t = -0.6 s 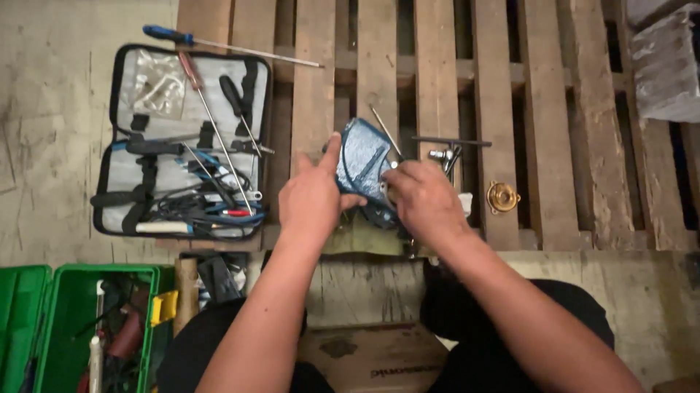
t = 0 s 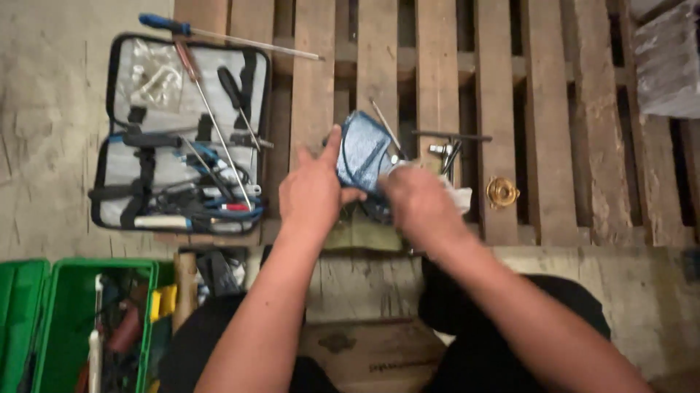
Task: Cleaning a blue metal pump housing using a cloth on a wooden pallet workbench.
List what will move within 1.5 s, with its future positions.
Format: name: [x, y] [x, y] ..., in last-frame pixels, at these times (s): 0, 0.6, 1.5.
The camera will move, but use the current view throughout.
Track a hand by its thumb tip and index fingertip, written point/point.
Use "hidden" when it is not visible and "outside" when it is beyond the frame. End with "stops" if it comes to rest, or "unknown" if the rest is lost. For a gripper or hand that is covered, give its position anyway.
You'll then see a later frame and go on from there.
right hand: [392, 193]/[382, 189] [381, 200]/[373, 193] [413, 166]/[405, 158]

